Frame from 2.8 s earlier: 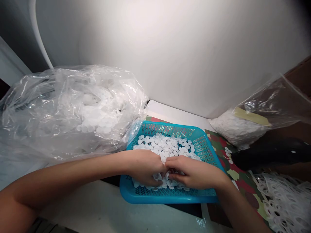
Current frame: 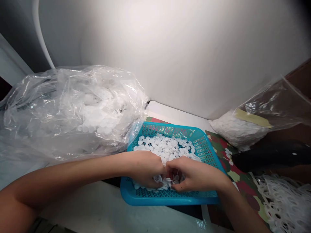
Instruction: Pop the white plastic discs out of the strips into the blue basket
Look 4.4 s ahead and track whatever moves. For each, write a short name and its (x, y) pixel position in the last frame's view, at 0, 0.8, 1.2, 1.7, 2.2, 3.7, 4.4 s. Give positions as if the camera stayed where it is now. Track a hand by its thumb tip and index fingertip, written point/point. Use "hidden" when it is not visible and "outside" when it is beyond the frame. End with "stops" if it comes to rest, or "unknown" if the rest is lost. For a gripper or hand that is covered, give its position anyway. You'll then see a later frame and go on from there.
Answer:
left hand: (160, 185)/(157, 178) (161, 184)/(159, 179) (161, 184)/(158, 179) (157, 184)/(159, 176) (156, 183)/(157, 176) (159, 183)/(164, 177) (159, 184)/(156, 181)
right hand: (177, 186)/(173, 182) (173, 185)/(173, 180) (172, 182)/(173, 179) (173, 180)/(173, 179) (172, 179)/(175, 178) (178, 181)/(171, 182) (176, 186)/(176, 181)

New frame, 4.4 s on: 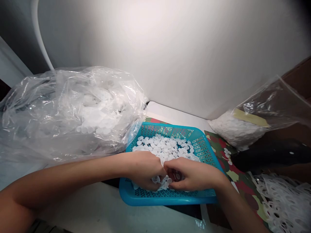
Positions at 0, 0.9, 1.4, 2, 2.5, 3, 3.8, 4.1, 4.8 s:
left hand: (158, 185)/(155, 181) (158, 187)/(157, 184) (155, 184)/(157, 182) (156, 186)/(157, 182) (154, 185)/(157, 181) (156, 188)/(153, 181) (159, 186)/(156, 181) (159, 188)/(161, 179) (161, 189)/(163, 175)
right hand: (175, 186)/(174, 181) (175, 189)/(172, 183) (171, 185)/(170, 182) (171, 183)/(170, 181) (171, 182)/(170, 180) (172, 185)/(170, 181) (172, 184)/(171, 180) (171, 184)/(172, 180) (171, 183)/(167, 180)

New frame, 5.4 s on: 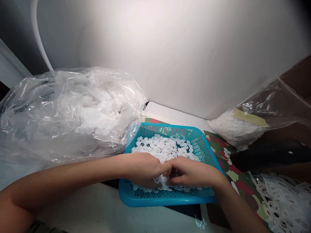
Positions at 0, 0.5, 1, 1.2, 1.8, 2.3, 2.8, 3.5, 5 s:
left hand: (161, 186)/(166, 172) (160, 185)/(165, 174) (162, 182)/(162, 175) (161, 181)/(163, 175) (161, 180)/(162, 175) stops

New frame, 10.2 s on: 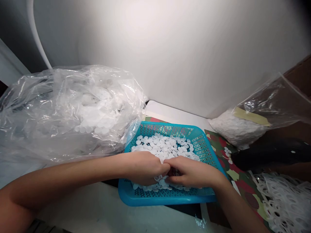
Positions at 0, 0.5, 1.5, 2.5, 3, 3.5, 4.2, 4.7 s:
left hand: (158, 177)/(159, 174) (159, 176)/(159, 175) (159, 177)/(158, 175) (159, 176)/(159, 174) (161, 178)/(160, 170) (160, 178)/(155, 176) (164, 181)/(159, 173) (158, 178)/(158, 173)
right hand: (171, 180)/(171, 179) (171, 180)/(171, 178) (171, 180)/(171, 179) (171, 179)/(169, 179) (170, 175)/(166, 179) stops

